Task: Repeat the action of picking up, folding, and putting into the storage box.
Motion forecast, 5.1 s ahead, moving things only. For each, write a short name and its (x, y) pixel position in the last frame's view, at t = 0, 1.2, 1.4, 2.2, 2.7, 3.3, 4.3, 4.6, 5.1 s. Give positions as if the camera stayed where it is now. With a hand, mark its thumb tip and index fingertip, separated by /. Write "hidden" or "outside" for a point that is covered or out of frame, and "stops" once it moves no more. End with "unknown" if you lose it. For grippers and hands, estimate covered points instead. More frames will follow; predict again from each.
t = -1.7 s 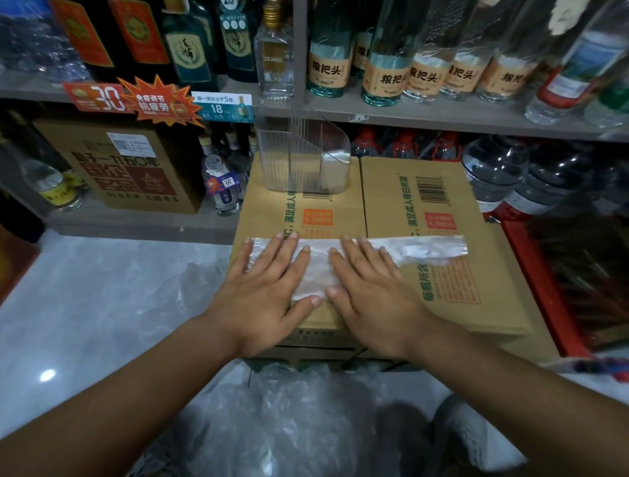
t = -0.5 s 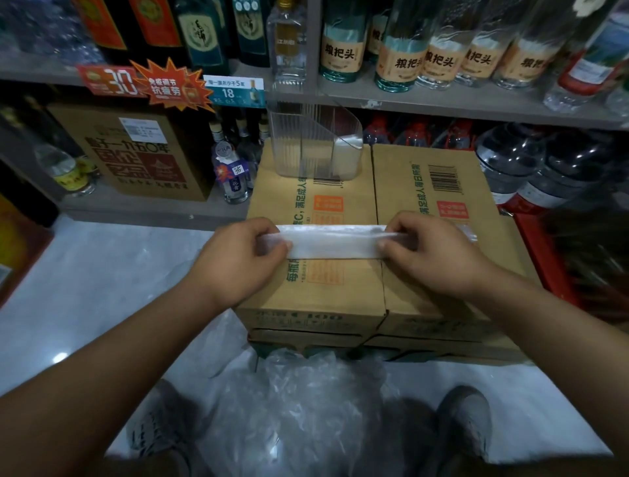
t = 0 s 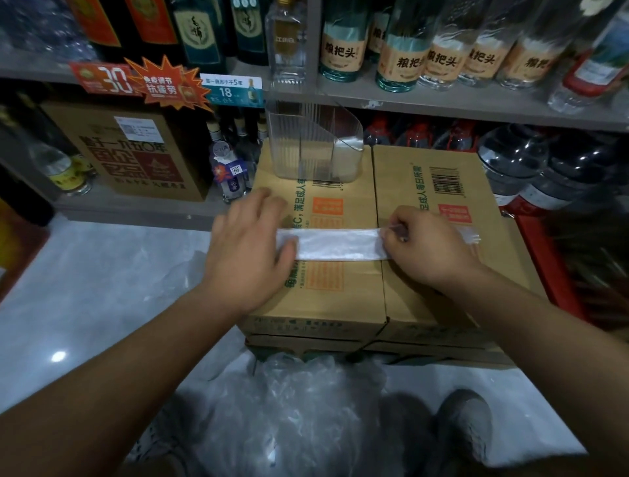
thin translucent plastic bag: (354, 244) (363, 247) (359, 260) (341, 254) (379, 242) (362, 251) (344, 255) (341, 256) (329, 285)
left hand: (293, 236)/(282, 204) (315, 278)/(306, 222) (305, 324)/(299, 252) (333, 296)/(322, 232) (352, 284)/(340, 270) (335, 260)/(343, 257) (323, 301)/(319, 246) (320, 314)/(302, 260) (301, 335)/(308, 290)
right hand: (386, 227)/(389, 236) (368, 271)/(377, 229) (351, 292)/(359, 242) (341, 277)/(345, 282) (378, 243)/(368, 238) (378, 207)/(381, 215) (380, 240)/(379, 229) (380, 236)/(385, 225) (338, 318)/(342, 297)

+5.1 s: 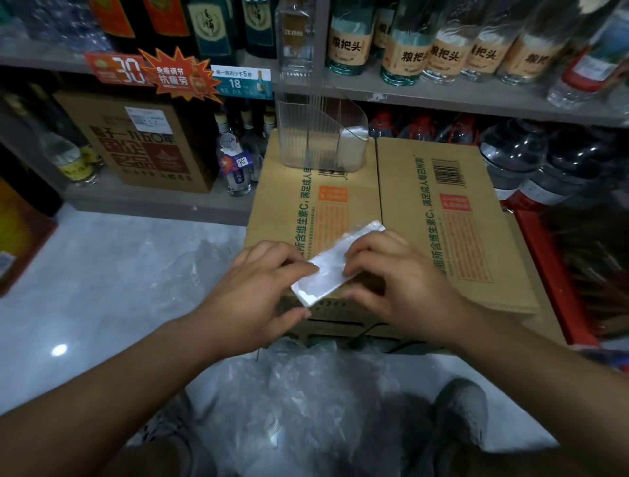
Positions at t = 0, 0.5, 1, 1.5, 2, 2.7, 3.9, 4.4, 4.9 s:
thin translucent plastic bag: (334, 266) (340, 253) (342, 249) (338, 255) (332, 268) (328, 277) (328, 273) (336, 272) (342, 207)
left hand: (307, 312)/(314, 271) (319, 286)/(319, 280) (324, 263)/(322, 254) (333, 276)/(325, 247) (326, 293)/(327, 267) (313, 298)/(321, 282) (321, 285)/(321, 263) (327, 277)/(331, 269) (335, 222)/(336, 218)
right hand: (343, 295)/(347, 276) (343, 293)/(346, 284) (350, 249)/(360, 264) (355, 243)/(349, 234) (348, 262)/(340, 259) (338, 307)/(338, 282) (331, 295)/(335, 274) (347, 272)/(339, 270) (342, 215)/(341, 198)

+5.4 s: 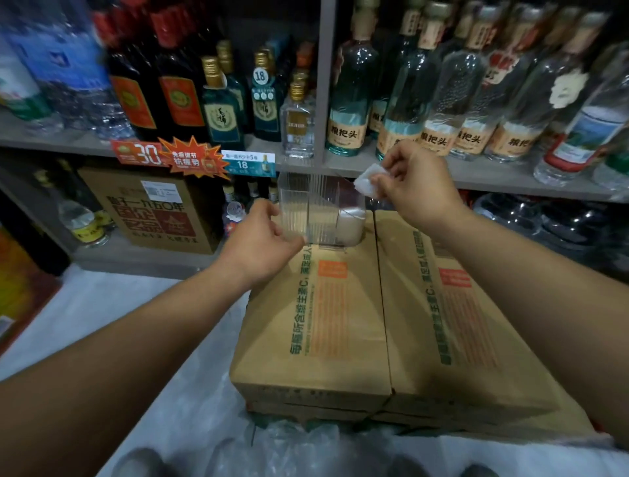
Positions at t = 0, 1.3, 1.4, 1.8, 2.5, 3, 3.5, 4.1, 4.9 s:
thin translucent plastic bag: (371, 181) (348, 225) (348, 226) (345, 226) (347, 223) (350, 220) stops
left hand: (308, 234)/(281, 213) (318, 213)/(286, 195) (316, 215)/(286, 198) (316, 216)/(287, 201) (317, 219)/(288, 200) (309, 226)/(280, 204) (294, 234)/(269, 218) outside (311, 465)/(300, 463)
right hand: (375, 175)/(382, 168) (342, 240)/(345, 224) (341, 239)/(343, 217) (344, 230)/(343, 227) (341, 232)/(344, 208) (342, 230)/(345, 201) (354, 236)/(362, 207) outside (362, 449)/(360, 460)

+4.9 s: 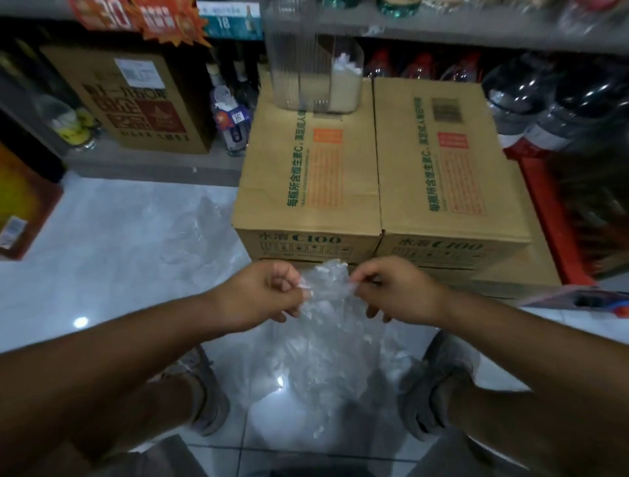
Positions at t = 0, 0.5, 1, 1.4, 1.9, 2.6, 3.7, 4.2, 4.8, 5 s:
thin translucent plastic bag: (329, 325) (351, 178) (364, 148) (383, 139) (381, 136) (372, 152) (384, 168) (339, 161) (346, 170) (347, 167)
crumpled clear plastic bag: (329, 364) (349, 237) (362, 223) (359, 229) (364, 255) (364, 255) hidden hidden hidden hidden
left hand: (309, 291)/(300, 291) (314, 103)/(308, 111) (348, 131)/(336, 131) (326, 85)/(318, 98) (335, 136)/(335, 111) (355, 129)/(343, 94) (317, 167)/(312, 167) (287, 166)/(275, 165) (287, 203)/(276, 178) (302, 164)/(281, 161)
right hand: (354, 282)/(352, 292) (390, 122)/(393, 140) (406, 106)/(389, 131) (409, 113)/(402, 126) (424, 71)/(406, 118) (380, 130)/(394, 118) (404, 78)/(401, 63) (384, 235)/(394, 221) (433, 216)/(439, 205) (422, 142)/(429, 155)

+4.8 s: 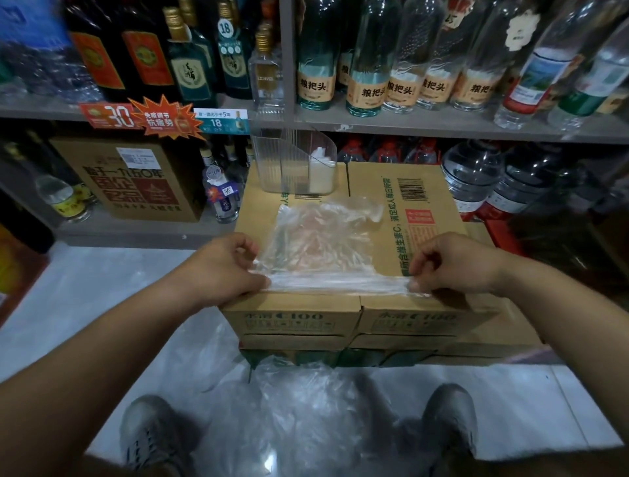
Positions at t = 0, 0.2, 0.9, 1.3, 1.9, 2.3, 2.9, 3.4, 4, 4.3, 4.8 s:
thin translucent plastic bag: (324, 251) (325, 249) (319, 253) (318, 252) (313, 246) (310, 251) (322, 251) stops
left hand: (270, 283)/(260, 258) (285, 247)/(265, 242) (268, 224)/(274, 224) (269, 202)/(271, 212) (263, 195)/(262, 205) (275, 226)/(271, 223) (286, 245)/(271, 202) (276, 269)/(278, 241) (271, 269)/(277, 238) (294, 299)/(294, 287) (300, 302)/(297, 282)
right hand: (407, 291)/(412, 280) (391, 225)/(399, 234) (391, 207)/(393, 211) (395, 206)/(397, 212) (411, 203)/(416, 200) (336, 224)/(337, 202) (362, 238)/(375, 208) (333, 270)/(337, 241) (375, 283)/(378, 258) (357, 300)/(359, 290) (353, 289)/(356, 289)

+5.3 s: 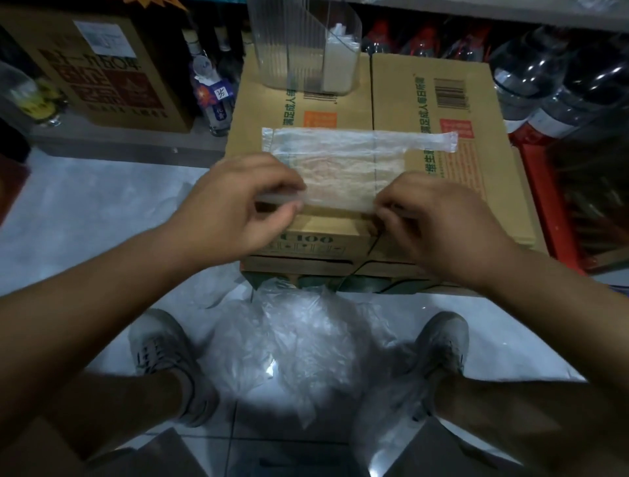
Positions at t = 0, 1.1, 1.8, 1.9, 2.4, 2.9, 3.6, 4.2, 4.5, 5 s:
thin translucent plastic bag: (339, 169) (329, 168) (339, 174) (340, 174) (341, 169) (335, 160) (336, 156) (342, 152) (342, 155) (342, 168)
left hand: (299, 202)/(299, 191) (299, 142)/(288, 108) (315, 187)/(309, 144) (313, 186)/(309, 143) (318, 203)/(311, 165) (287, 152)/(279, 158) (286, 133)/(280, 107) (315, 178)/(305, 131) (317, 179)/(300, 131) (299, 236)/(300, 186)
right hand: (384, 209)/(379, 212) (363, 149)/(355, 151) (354, 213)/(360, 164) (361, 214)/(367, 167) (371, 188)/(370, 188) (378, 155)/(379, 156) (377, 142)/(379, 145) (319, 187)/(321, 146) (357, 188)/(367, 142) (332, 213)/(336, 179)

